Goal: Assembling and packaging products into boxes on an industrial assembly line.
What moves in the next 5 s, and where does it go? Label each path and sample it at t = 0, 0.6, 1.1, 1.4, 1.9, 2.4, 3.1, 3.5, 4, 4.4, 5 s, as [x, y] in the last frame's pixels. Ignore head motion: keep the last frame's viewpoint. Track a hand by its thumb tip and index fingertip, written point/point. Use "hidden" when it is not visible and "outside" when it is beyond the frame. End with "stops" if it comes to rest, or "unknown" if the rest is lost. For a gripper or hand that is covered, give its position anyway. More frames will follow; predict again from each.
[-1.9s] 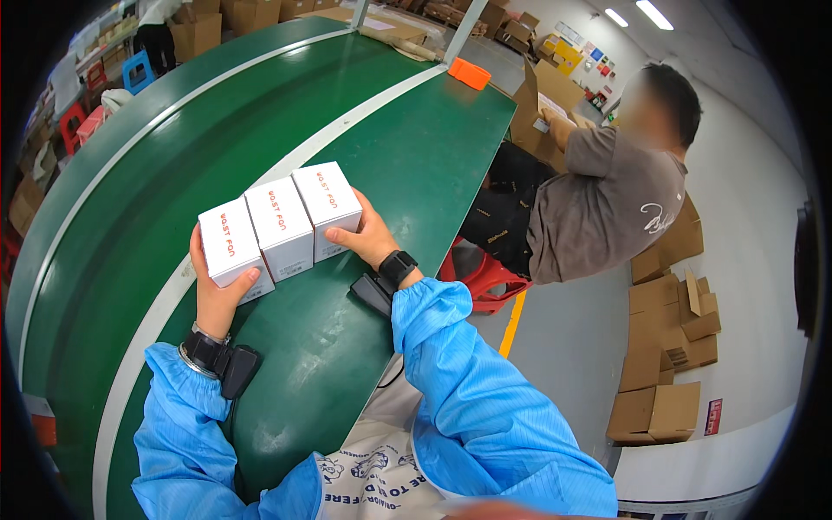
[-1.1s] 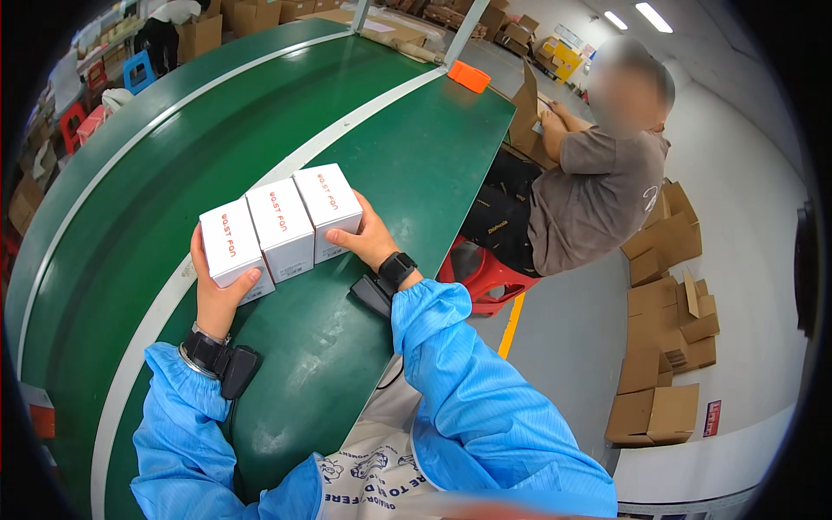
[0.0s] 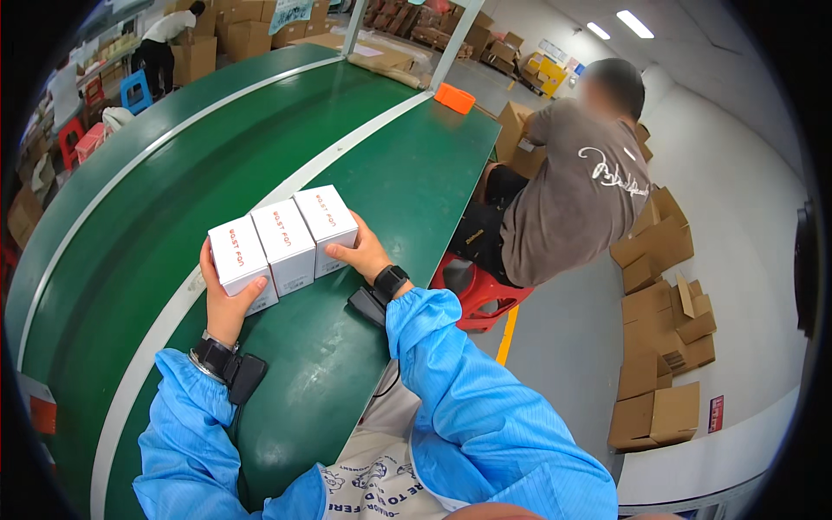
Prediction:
row of three white and orange boxes: [283, 247] [250, 273] [292, 236] [366, 199] [367, 210] stops
white and orange fan box: hidden hidden hidden hidden [101, 347] [241, 276] [337, 266] [333, 267] [338, 276] [343, 274] [345, 275]
left hand: [262, 280]/[213, 237] [277, 307]/[230, 279] [232, 279]/[228, 266] [177, 309]/[154, 313] [112, 326]/[93, 372] [255, 277]/[203, 255] [365, 303]/[326, 258] [363, 305]/[328, 257] [363, 308]/[338, 262] [357, 313]/[344, 272] [354, 306]/[339, 270]
right hand: [324, 250]/[336, 208] [355, 264]/[365, 243] [262, 283]/[267, 251] [334, 219]/[334, 206] [360, 209]/[350, 204] [339, 248]/[333, 220] [354, 294]/[348, 268] [355, 295]/[346, 274] [365, 309]/[366, 288] [376, 299]/[382, 291] [374, 302]/[375, 293]

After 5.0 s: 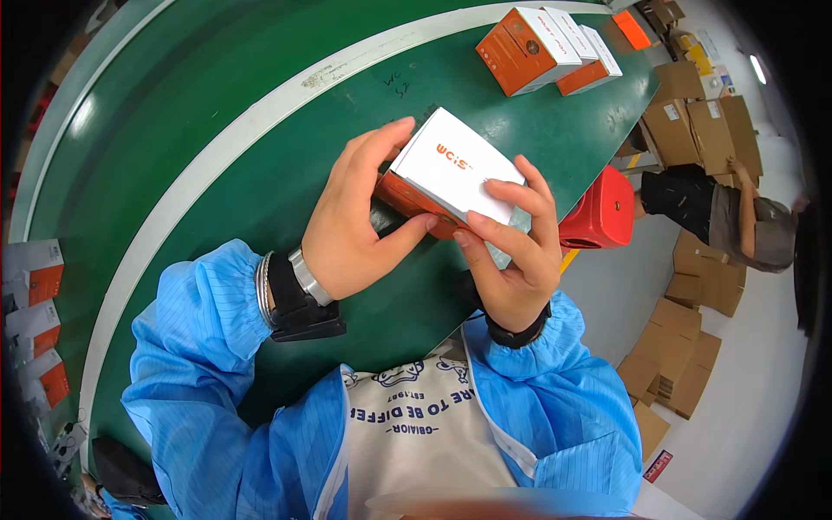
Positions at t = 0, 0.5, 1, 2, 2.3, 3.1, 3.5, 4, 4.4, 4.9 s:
white and orange fan box: [449, 175] [439, 191] [478, 65] [497, 49] stops
white and orange fan box: [36, 272] [36, 272] [36, 272] [361, 201] [397, 227] [368, 228] [353, 231] [355, 141] [421, 68] [441, 58]
white and orange fan box: [35, 329] [35, 329] [35, 329] [35, 329] [35, 329] [35, 329] [35, 329] [35, 329] [35, 329] [42, 308]
left hand: [424, 225]/[425, 139] [397, 217]/[370, 122] [59, 269]/[46, 308] [355, 263]/[285, 143] [406, 279]/[370, 165] [395, 273]/[354, 166] [392, 267]/[360, 161] [329, 251]/[270, 156] [70, 284]/[48, 316] [42, 288]/[37, 345]
right hand: [469, 233]/[482, 224] [465, 223]/[464, 199] [442, 119]/[446, 71] [376, 216]/[399, 129] [446, 203]/[471, 150] [398, 264]/[413, 195] [417, 243]/[395, 200] [417, 138]/[403, 91] [380, 121]/[393, 60] [414, 92]/[422, 64]

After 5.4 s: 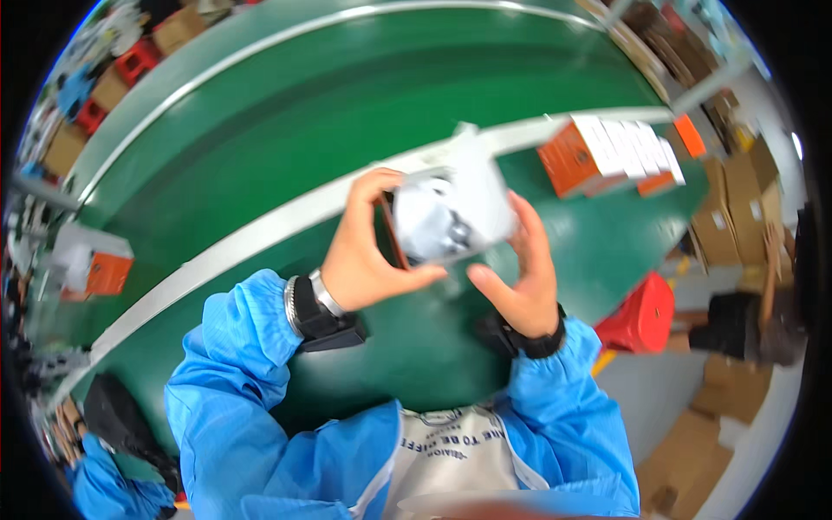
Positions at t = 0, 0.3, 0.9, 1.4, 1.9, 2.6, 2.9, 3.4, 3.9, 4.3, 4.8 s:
white and orange fan box: [439, 214] [506, 277] [506, 279] [500, 231] [557, 181] [542, 182] stops
white and orange fan box: [95, 263] [95, 263] [95, 263] [95, 263] [98, 253] [409, 238] [532, 293] [496, 358] [492, 382] [477, 383] [427, 390]
left hand: [432, 267]/[392, 176] [499, 326]/[501, 237] [497, 325]/[496, 232] [432, 291]/[419, 210] [105, 237]/[73, 283] [410, 301]/[361, 206] [514, 322]/[504, 258] [477, 362]/[490, 348] [451, 365]/[475, 340] [446, 389]/[449, 355] [360, 378]/[351, 342]
right hand: [483, 256]/[512, 195] [514, 300]/[536, 252] [508, 304]/[516, 273] [510, 265]/[514, 230] [521, 252]/[532, 224] [468, 307]/[496, 253] [562, 319]/[573, 256] [521, 359]/[542, 330] [480, 415]/[517, 379] [477, 407]/[496, 388] [427, 423]/[412, 410]

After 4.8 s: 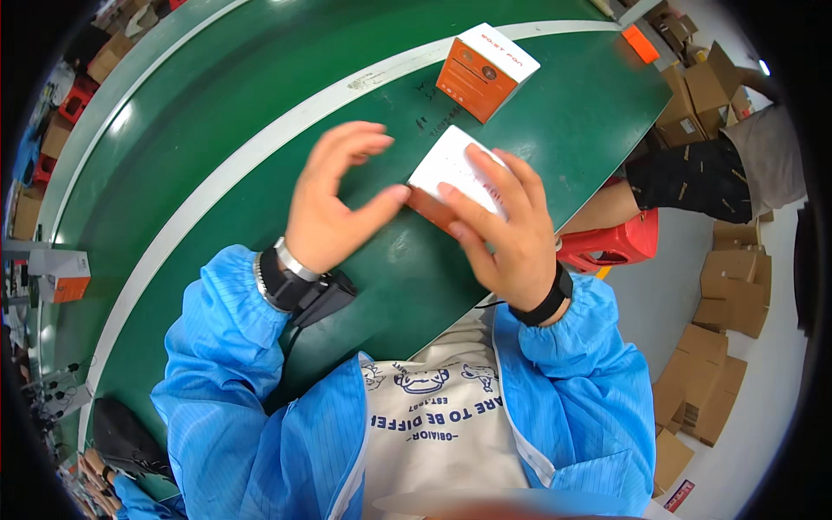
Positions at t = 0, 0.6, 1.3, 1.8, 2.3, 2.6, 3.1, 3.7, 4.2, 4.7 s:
white and orange fan box: [458, 185] [407, 96] [470, 54] [467, 64] stops
white and orange fan box: [62, 276] [62, 276] [75, 249] [298, 106] [453, 134] [440, 136] [434, 141] [441, 137] [435, 64] [483, 45]
left hand: [388, 183]/[374, 137] [90, 250]/[71, 288] [83, 246]/[66, 262] [293, 176]/[260, 110] [437, 173]/[446, 122] [427, 167]/[424, 125] [421, 169]/[420, 129] [427, 160]/[423, 126] [415, 150]/[407, 122] [412, 154]/[410, 129]
right hand: [469, 224]/[452, 188] [423, 112]/[405, 71] [403, 100]/[412, 73] [402, 121]/[405, 89] [468, 140]/[481, 116] [443, 165]/[456, 138] [443, 178]/[440, 145] [451, 172]/[444, 138] [434, 86]/[435, 58] [487, 61]/[500, 37]

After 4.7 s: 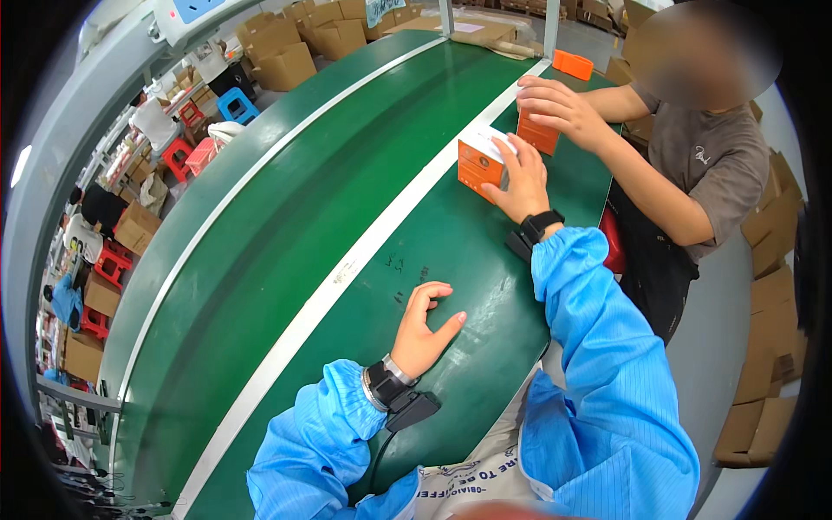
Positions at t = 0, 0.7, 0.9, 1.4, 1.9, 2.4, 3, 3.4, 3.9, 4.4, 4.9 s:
white and orange fan box: [485, 161] [554, 132] [554, 132] [554, 132] [554, 132] [554, 132] [554, 132] [554, 132] [554, 132] hidden hidden
left hand: [461, 318]/[450, 291] [446, 277]/[449, 265] [445, 279]/[448, 268] [448, 261]/[445, 255] [432, 241]/[433, 246] [355, 277]/[354, 301] [353, 279]/[347, 310] [360, 273]/[353, 301] [333, 272]/[342, 299] [232, 320]/[253, 331] [246, 326]/[260, 331]
right hand: [495, 174]/[496, 142] [435, 206]/[430, 207] [436, 205]/[431, 206] [431, 198]/[429, 201] [438, 188]/[450, 199] [519, 173]/[534, 185] [650, 225]/[650, 239] [664, 229]/[660, 245] [427, 230]/[459, 247] [206, 469]/[209, 457] [194, 455]/[207, 449]

